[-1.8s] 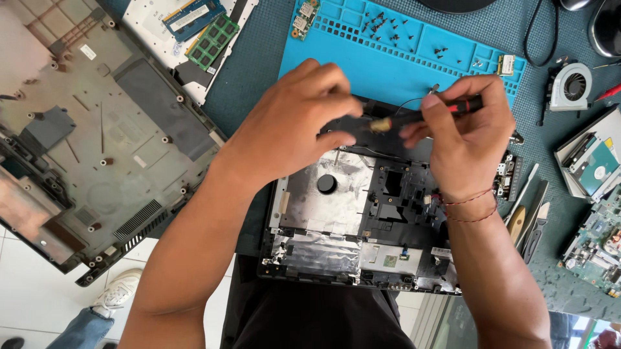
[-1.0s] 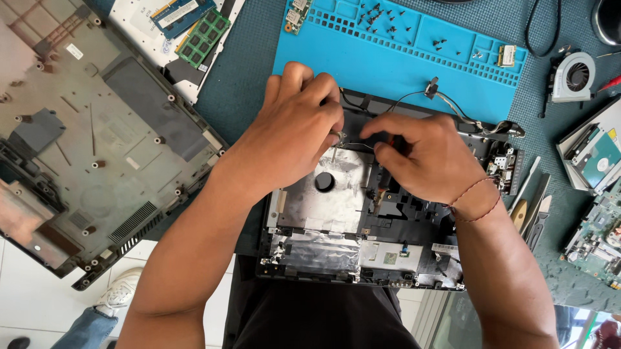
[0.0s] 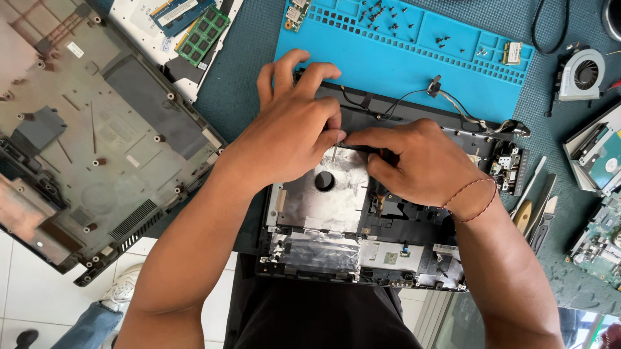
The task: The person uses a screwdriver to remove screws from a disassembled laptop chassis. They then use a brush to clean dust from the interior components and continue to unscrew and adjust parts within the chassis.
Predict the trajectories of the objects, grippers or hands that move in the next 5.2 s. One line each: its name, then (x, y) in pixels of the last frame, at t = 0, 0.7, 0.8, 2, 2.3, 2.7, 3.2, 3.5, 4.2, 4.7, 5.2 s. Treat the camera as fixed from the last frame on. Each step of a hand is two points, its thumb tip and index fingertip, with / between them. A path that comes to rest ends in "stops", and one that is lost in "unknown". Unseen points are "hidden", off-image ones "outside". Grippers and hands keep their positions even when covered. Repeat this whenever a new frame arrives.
red and black screwdriver: (384, 179) (397, 186) (396, 186) (394, 185) (396, 181) (394, 182) (392, 184) (392, 185) (398, 188) (399, 183) (401, 178)
left hand: (341, 134)/(322, 136) (339, 133)/(322, 137) (339, 133)/(321, 138) (336, 137)/(325, 143) (335, 138)/(323, 144) (334, 133)/(324, 138) (337, 131)/(321, 137) (345, 132)/(331, 144) (349, 139)/(329, 147) (343, 140)/(327, 145) (343, 136)/(326, 137)
right hand: (376, 158)/(346, 143) (381, 172)/(349, 147) (383, 171)/(349, 148) (377, 171)/(346, 149) (382, 168)/(352, 143) (375, 169)/(349, 145) (375, 171)/(343, 144) (376, 170)/(344, 147) (384, 171)/(354, 149) (365, 178)/(346, 151) (387, 161)/(361, 139)

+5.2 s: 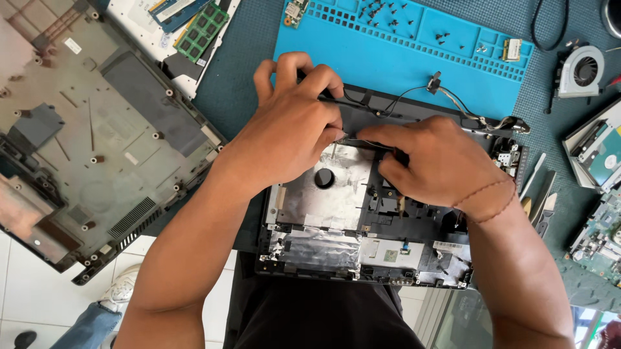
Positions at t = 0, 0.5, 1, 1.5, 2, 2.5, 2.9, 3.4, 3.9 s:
red and black screwdriver: (401, 174) (395, 179) (392, 179) (392, 178) (392, 180) (390, 179) (392, 191) (392, 194) (385, 192)
left hand: (343, 133)/(326, 134) (343, 132)/(322, 134) (340, 127)/(328, 134) (336, 122)/(330, 135) (333, 128)/(328, 124) (320, 133)/(322, 123) (321, 132)/(326, 118) (332, 124)/(324, 127) (347, 127)/(322, 120)
right hand: (387, 158)/(361, 135) (378, 164)/(353, 138) (377, 164)/(346, 141) (378, 165)/(348, 144) (378, 169)/(341, 146) (374, 163)/(344, 138) (382, 174)/(344, 139) (381, 180)/(342, 140) (375, 184)/(345, 144)

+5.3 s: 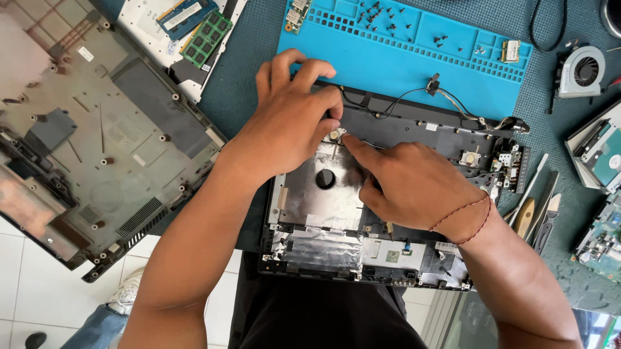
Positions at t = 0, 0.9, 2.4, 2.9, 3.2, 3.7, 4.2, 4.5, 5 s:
red and black screwdriver: (382, 196) (380, 197) (389, 194) (392, 193) (394, 193) (397, 193) (391, 187) (386, 185) (391, 173)
left hand: (338, 124)/(329, 122) (336, 130)/(327, 132) (338, 131)/(335, 136) (337, 132)/(334, 137) (339, 131)/(336, 138) (329, 135)/(331, 135) (316, 145)/(315, 127) (321, 146)/(311, 131) (326, 138)/(320, 123)
right hand: (372, 182)/(346, 137) (368, 184)/(344, 137) (375, 181)/(347, 136) (365, 169)/(348, 134) (366, 169)/(350, 134) (378, 177)/(346, 149) (376, 172)/(339, 140) (358, 168)/(335, 136) (358, 168)/(337, 130)

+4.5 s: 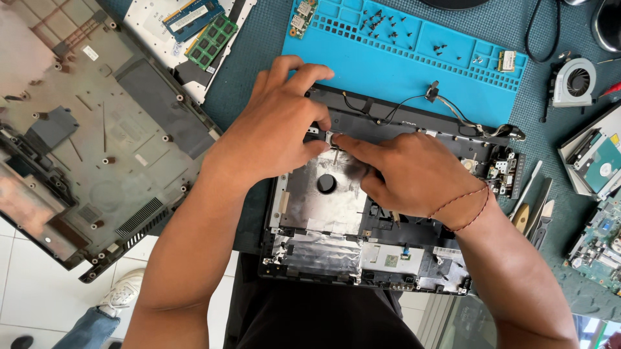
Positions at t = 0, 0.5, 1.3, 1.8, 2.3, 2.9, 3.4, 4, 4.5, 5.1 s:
red and black screwdriver: (388, 189) (392, 177) (399, 159) (376, 162) (365, 154) (362, 155) (382, 144) (378, 83) (361, 76) (363, 83)
small wired laptop speaker: (332, 139) (333, 135) (341, 140) (346, 142) (341, 139) (338, 139) (343, 139) (343, 140) (343, 140) (338, 138)
left hand: (324, 150)/(315, 134) (329, 142)/(324, 127) (337, 143)/(331, 139) (343, 138)/(334, 136) (344, 131)/(337, 126) (337, 134)/(326, 131) (335, 138)/(326, 135) (353, 85)/(350, 72) (347, 91)/(339, 86) (337, 129)/(335, 129)
right hand: (361, 171)/(338, 140) (361, 172)/(340, 134) (395, 142)/(376, 130) (358, 147)/(348, 138) (352, 140)/(353, 135) (350, 138)/(350, 140) (372, 118)/(374, 120) (385, 96)/(392, 79) (369, 83)/(369, 72) (345, 137)/(343, 133)

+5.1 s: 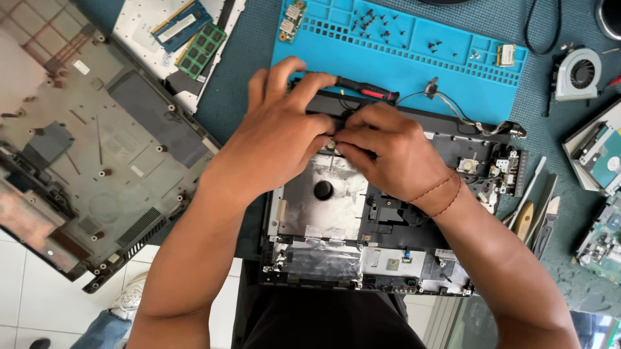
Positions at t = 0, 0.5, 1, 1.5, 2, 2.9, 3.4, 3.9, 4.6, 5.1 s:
left hand: (330, 135)/(328, 135) (333, 138)/(319, 141) (329, 141)/(315, 139) (329, 143)/(320, 141) (328, 145)/(315, 143) (321, 140)/(308, 140) (310, 153)/(311, 142) (308, 147)/(310, 136) (329, 145)/(323, 148) (334, 149)/(330, 149)
right hand: (337, 144)/(335, 140) (340, 142)/(337, 143) (341, 137)/(343, 140) (337, 143)/(343, 143) (338, 141)/(344, 142) (337, 141)/(345, 142) (338, 142)/(345, 142) (334, 134)/(339, 142) (358, 149)/(353, 148) (354, 158)/(347, 156)

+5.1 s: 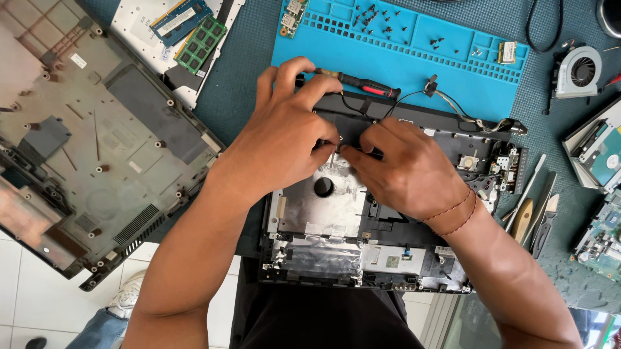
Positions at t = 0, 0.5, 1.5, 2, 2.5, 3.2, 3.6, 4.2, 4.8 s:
red and black screwdriver: (356, 82) (356, 82) (356, 77) (361, 74) (412, 105) (395, 156) (390, 87) (377, 75) (377, 75)
left hand: (334, 145)/(330, 144) (333, 146)/(323, 155) (306, 97)/(311, 66) (308, 85)/(311, 63) (340, 162)/(330, 159) (333, 166)/(335, 161) (353, 137)/(334, 129) (361, 150)/(365, 136) (349, 154)/(344, 153)
right hand: (354, 153)/(348, 151) (352, 159)/(342, 155) (364, 93)/(367, 74) (372, 84)/(373, 71) (426, 119)/(417, 98) (389, 162)/(373, 146) (396, 93)/(398, 85) (425, 114)/(430, 122) (375, 145)/(386, 152)

